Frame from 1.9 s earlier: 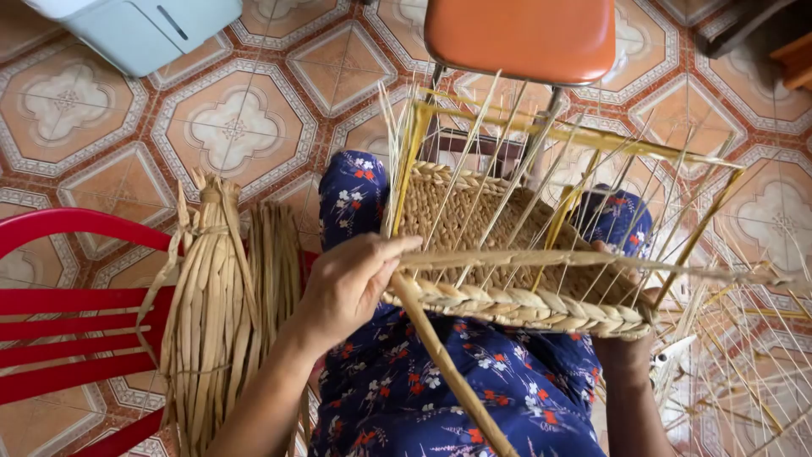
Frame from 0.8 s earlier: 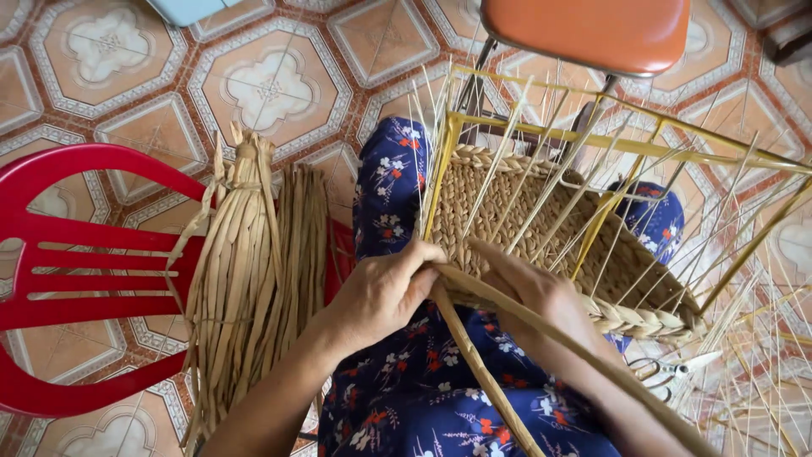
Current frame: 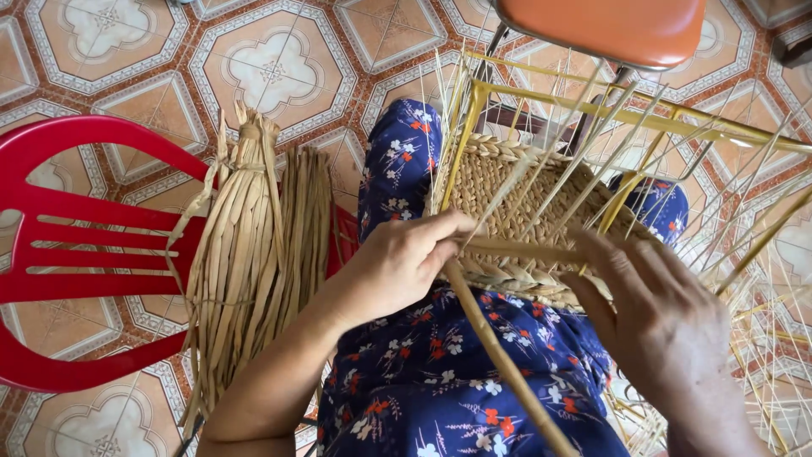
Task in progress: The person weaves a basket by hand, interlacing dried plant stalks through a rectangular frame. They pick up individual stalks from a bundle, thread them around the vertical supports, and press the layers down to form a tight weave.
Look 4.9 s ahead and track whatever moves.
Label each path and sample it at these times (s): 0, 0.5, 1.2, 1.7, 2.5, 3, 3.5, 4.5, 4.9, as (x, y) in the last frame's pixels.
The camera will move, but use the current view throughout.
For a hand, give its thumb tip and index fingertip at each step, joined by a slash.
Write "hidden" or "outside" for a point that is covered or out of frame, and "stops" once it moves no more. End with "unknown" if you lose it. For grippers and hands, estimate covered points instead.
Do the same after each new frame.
woven basket with yellow rectangular frame: (577, 216) (582, 213) (583, 218) (590, 214) (597, 214) (602, 211) (591, 209) stops
long dried plant stalk: (539, 253) (610, 307) (746, 412) (562, 309) (524, 290) (693, 164) (574, 263) (564, 296) (560, 309)
dried plant stalk: (507, 368) (513, 281) (681, 274) (579, 281) hidden hidden (561, 320) (677, 340) (682, 266)
left hand: (460, 245)/(468, 239) (463, 235)/(467, 230) (483, 240)/(484, 235) (452, 216)/(445, 207) (498, 240)/(504, 245) (499, 248)/(498, 240) (510, 256)/(520, 246) (528, 291)/(537, 249) (517, 270)/(516, 266)
right hand: (568, 276)/(581, 236) (548, 334)/(532, 318) (542, 266)/(549, 240) (579, 328)/(601, 307) (547, 312)/(555, 309) (530, 255)/(542, 248) (593, 286)/(614, 260) (632, 348)/(612, 336) (550, 267)/(546, 253)

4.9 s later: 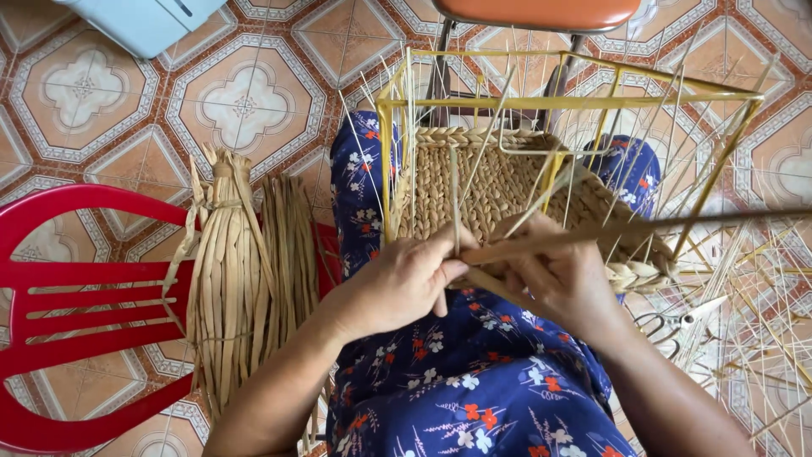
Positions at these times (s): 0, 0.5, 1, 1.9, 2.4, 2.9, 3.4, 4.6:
long dried plant stalk: (514, 296) (561, 352) (517, 302) (562, 234) (562, 276) (632, 278) (723, 358) hidden
dried plant stalk: (622, 231) (549, 262) (594, 272) (579, 294) (570, 307) (559, 287) (544, 167) hidden
left hand: (466, 265)/(466, 261) (492, 258)/(496, 251) (502, 255)/(491, 213) (508, 246)/(499, 244) (511, 235)/(510, 236) (518, 275)/(512, 195) (510, 254)/(499, 243) (536, 250)/(524, 249)
right hand: (504, 255)/(498, 242) (583, 275)/(605, 247) (529, 337)/(541, 309) (536, 269)/(529, 268) (598, 295)/(615, 284) (591, 317)/(604, 301) (543, 260)/(540, 228) (567, 256)/(576, 222)

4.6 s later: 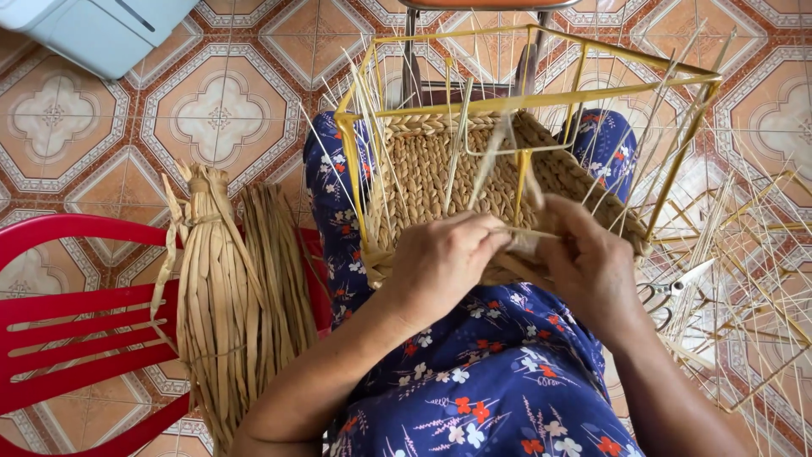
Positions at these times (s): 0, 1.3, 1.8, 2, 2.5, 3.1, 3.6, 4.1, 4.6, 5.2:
left hand: (506, 241)/(495, 241) (461, 289)/(461, 243) (387, 232)/(375, 220) (372, 219)/(366, 216) (389, 240)/(363, 221) (389, 237)/(365, 226) (425, 224)/(415, 220) (398, 244)/(377, 224) (421, 286)/(405, 247) (479, 296)/(487, 248)
right hand: (540, 244)/(546, 208) (616, 263)/(618, 253) (611, 262)/(610, 256) (615, 258)/(615, 253) (617, 256)/(613, 251) (614, 260)/(613, 254) (612, 259)/(612, 253) (621, 262)/(619, 255) (623, 266)/(617, 261) (641, 289)/(635, 283)

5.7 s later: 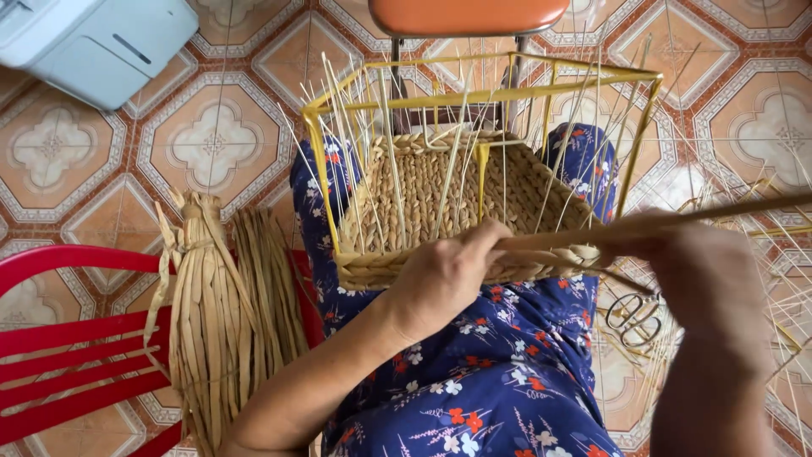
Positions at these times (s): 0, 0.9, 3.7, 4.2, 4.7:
long dried plant stalk: (647, 226) (562, 253) hidden (596, 295) (633, 304)
dried plant stalk: (590, 269) (567, 294) hidden (578, 249) (588, 242)
flat dried plant stalk: hidden hidden (271, 227) (596, 300) hidden
left hand: (501, 246)/(501, 246) (511, 233)/(522, 229) (263, 301)/(280, 294) (440, 332)/(447, 315) (539, 254)/(538, 226)
right hand: (685, 246)/(630, 241) (595, 272)/(603, 250) (548, 297)/(541, 285) (703, 278)/(689, 266) (720, 314)/(725, 290)

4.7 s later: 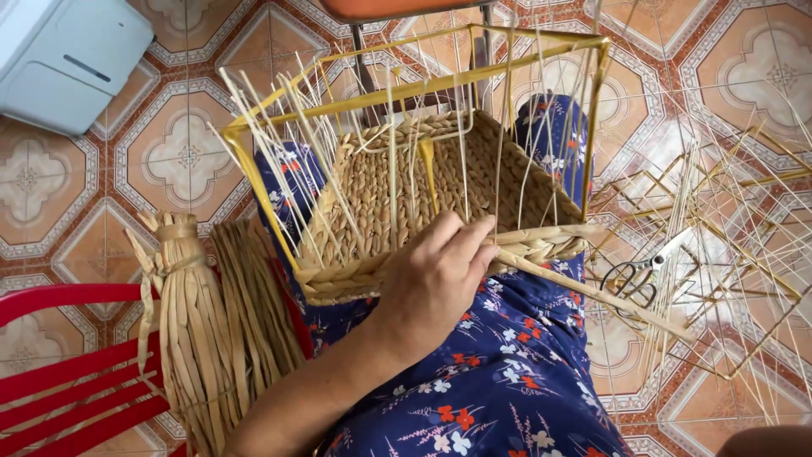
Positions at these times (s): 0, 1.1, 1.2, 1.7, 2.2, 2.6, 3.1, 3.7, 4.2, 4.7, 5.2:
long dried plant stalk: (596, 294) (514, 276) (538, 260) (559, 140) (557, 233) (607, 221) (593, 224) hidden hidden hidden hidden
flat dried plant stalk: hidden hidden hidden hidden (563, 297) (542, 286) (652, 270) (695, 203) (694, 227) (561, 228) (554, 233)
left hand: (496, 253)/(491, 225) (497, 237)/(488, 226) (510, 251)/(510, 230) (499, 234)/(498, 230) (517, 239)/(529, 229) (500, 239)/(487, 194) (521, 233)/(515, 213) (530, 252)/(528, 236) (532, 223)/(525, 221) (536, 217)/(536, 217) (532, 217)/(532, 216)
right hand: (679, 300)/(682, 274) (531, 304)/(545, 275) (546, 289)/(553, 266) (536, 237)/(532, 229) (594, 230)/(605, 214) (544, 309)/(566, 254) (579, 283)/(564, 253) (541, 235)/(550, 201) (624, 249)/(592, 250) (583, 250)/(586, 235) (571, 240)/(575, 229)

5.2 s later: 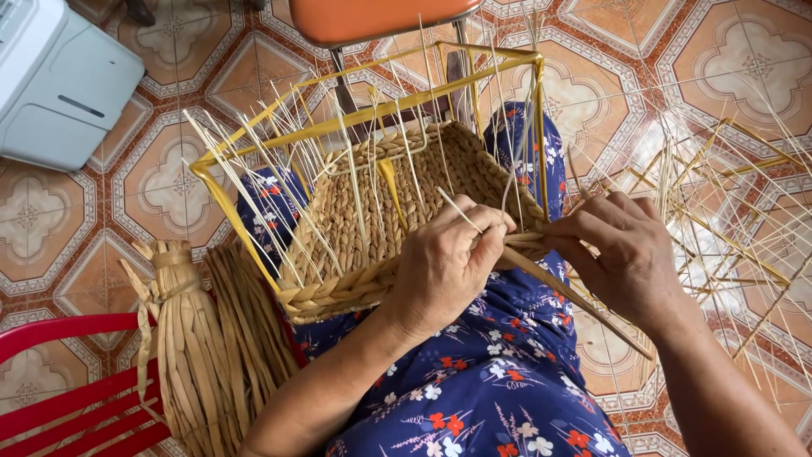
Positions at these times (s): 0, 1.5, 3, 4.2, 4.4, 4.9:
woven basket with yellow rectangular frame: (398, 199) (395, 200) (446, 197) (397, 205) stops
pale dried plant stalk: hidden hidden (203, 282) (636, 253) (715, 251) (714, 223)
left hand: (504, 226)/(505, 224) (515, 223)/(523, 217) (208, 332)/(207, 317) (529, 241)/(517, 233) (522, 257)/(513, 245) (516, 238)/(505, 233)
right hand: (549, 243)/(552, 233) (587, 229)/(598, 196) (621, 330)/(607, 303) (654, 269)/(659, 246) (558, 244)/(557, 227) (521, 247)/(535, 219)

